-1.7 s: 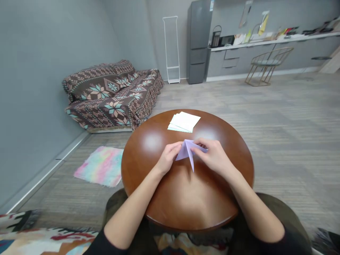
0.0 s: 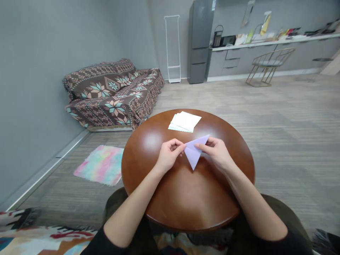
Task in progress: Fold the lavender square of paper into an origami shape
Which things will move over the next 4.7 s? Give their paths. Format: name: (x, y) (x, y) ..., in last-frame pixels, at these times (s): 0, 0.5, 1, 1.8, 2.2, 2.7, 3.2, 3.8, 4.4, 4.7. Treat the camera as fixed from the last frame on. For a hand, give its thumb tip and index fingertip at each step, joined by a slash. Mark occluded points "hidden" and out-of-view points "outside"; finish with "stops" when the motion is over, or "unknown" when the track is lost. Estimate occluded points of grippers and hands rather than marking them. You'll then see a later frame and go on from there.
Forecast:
lavender origami paper: (194, 151) (197, 147) (191, 147) (188, 145) (190, 145) (189, 149) (190, 150) (186, 150) (185, 148) (187, 145)
left hand: (188, 146)/(184, 150) (183, 144)/(183, 147) (184, 143)/(185, 142) (179, 140)/(186, 138) (178, 137)/(182, 134) (186, 145)/(189, 139) (186, 145)/(193, 147) (180, 140)/(183, 144) (179, 138)/(183, 140) (180, 141)/(181, 132)
right hand: (195, 146)/(194, 145) (193, 148)/(191, 147) (190, 151)/(187, 146) (200, 142)/(210, 142) (204, 138)/(203, 135) (194, 147)/(194, 146) (194, 147)/(200, 148) (195, 145)/(198, 140) (193, 149)/(193, 148) (197, 146)/(197, 146)

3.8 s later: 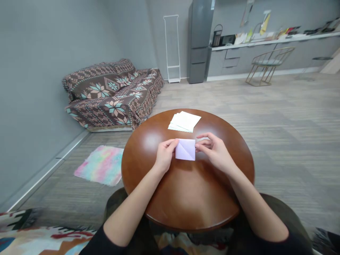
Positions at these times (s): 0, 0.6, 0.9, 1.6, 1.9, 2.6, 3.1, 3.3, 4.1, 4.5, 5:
lavender origami paper: (185, 149) (184, 148) (187, 145) (189, 145) (186, 144) (190, 145) (190, 146) (192, 146) (183, 144) (182, 146) (181, 153)
left hand: (180, 140)/(182, 144) (179, 138)/(183, 140) (180, 141)/(181, 132) (182, 143)/(185, 143) (178, 142)/(180, 143) (177, 138)/(176, 138) (181, 141)/(178, 136) (182, 143)/(179, 140) (175, 137)/(173, 133) (172, 137)/(174, 134) (172, 140)/(170, 133)
right hand: (195, 144)/(198, 140) (193, 149)/(193, 148) (197, 146)/(197, 146) (194, 148)/(199, 146) (191, 148)/(197, 144) (201, 141)/(202, 144) (200, 141)/(199, 143) (200, 142)/(200, 143) (192, 151)/(196, 140) (187, 154)/(193, 136) (181, 155)/(183, 157)

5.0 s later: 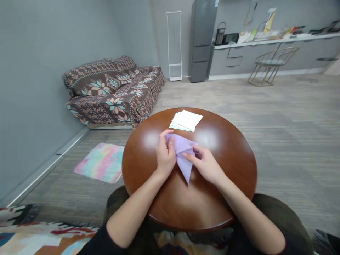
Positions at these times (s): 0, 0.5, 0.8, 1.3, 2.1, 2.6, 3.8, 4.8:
lavender origami paper: (183, 152) (189, 147) (190, 147) (187, 150) (190, 151) (184, 161) (184, 169) (189, 169)
left hand: (174, 139)/(172, 132) (185, 141)/(188, 145) (182, 138)/(187, 137) (180, 141)/(185, 140) (185, 142)/(187, 138) (183, 154)/(188, 153) (184, 163)/(183, 167) (191, 173)/(193, 172)
right hand: (183, 154)/(185, 156) (191, 145)/(191, 151) (195, 144)/(193, 148) (198, 150)/(184, 141) (193, 148)/(195, 147) (199, 166)/(200, 157) (194, 164)/(196, 166) (210, 168)/(210, 171)

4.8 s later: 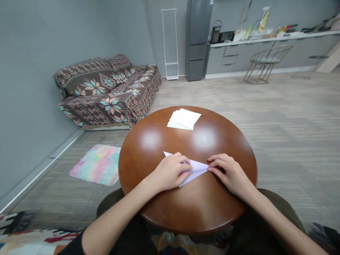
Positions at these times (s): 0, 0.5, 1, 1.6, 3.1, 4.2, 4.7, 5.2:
lavender origami paper: (189, 169) (188, 169) (188, 169) (189, 169) (196, 171) (197, 173) (201, 180) (204, 186)
left hand: (190, 173)/(193, 172) (189, 160)/(188, 163) (186, 160)/(185, 162) (186, 162)/(189, 159) (191, 166)/(194, 154) (192, 165)/(192, 152) (192, 163)/(189, 148) (187, 155)/(187, 150)
right hand: (210, 167)/(210, 170) (207, 164)/(210, 169) (206, 162)/(211, 168) (206, 162)/(209, 164) (200, 163)/(192, 154) (196, 170)/(189, 156) (199, 178)/(191, 163) (203, 183)/(192, 166)

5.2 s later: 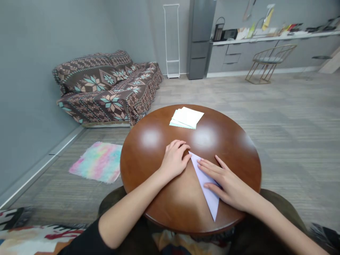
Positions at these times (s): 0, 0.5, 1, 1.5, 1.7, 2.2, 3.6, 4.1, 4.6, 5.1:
lavender origami paper: (208, 186) (208, 186) (202, 173) stops
left hand: (190, 154)/(190, 149) (193, 164)/(197, 160) (199, 174)/(196, 150) (201, 182)/(195, 150) (202, 181)/(195, 151) unknown
right hand: (206, 183)/(196, 165) (207, 183)/(195, 166) (200, 174)/(192, 156) (202, 173)/(192, 156) (201, 173)/(191, 157) (201, 173)/(191, 158) (201, 174)/(191, 161) (203, 169)/(193, 158) (203, 165)/(192, 157) (198, 157)/(189, 152)

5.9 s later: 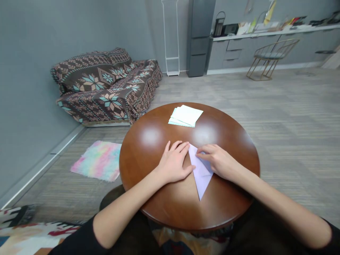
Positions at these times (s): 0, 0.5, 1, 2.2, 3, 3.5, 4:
lavender origami paper: (201, 171) (201, 171) (201, 172) (187, 180) (197, 176) (196, 177) (200, 182)
left hand: (195, 167)/(191, 146) (195, 167)/(191, 147) (192, 157)/(187, 142) (187, 176)/(183, 166) (204, 162)/(191, 169) (204, 165)/(192, 171) (201, 155)/(197, 158)
right hand: (210, 158)/(195, 159) (200, 159)/(193, 156) (198, 159)/(193, 159) (197, 157)/(198, 141) (202, 151)/(204, 154) (204, 145)/(206, 150) (197, 156)/(200, 160)

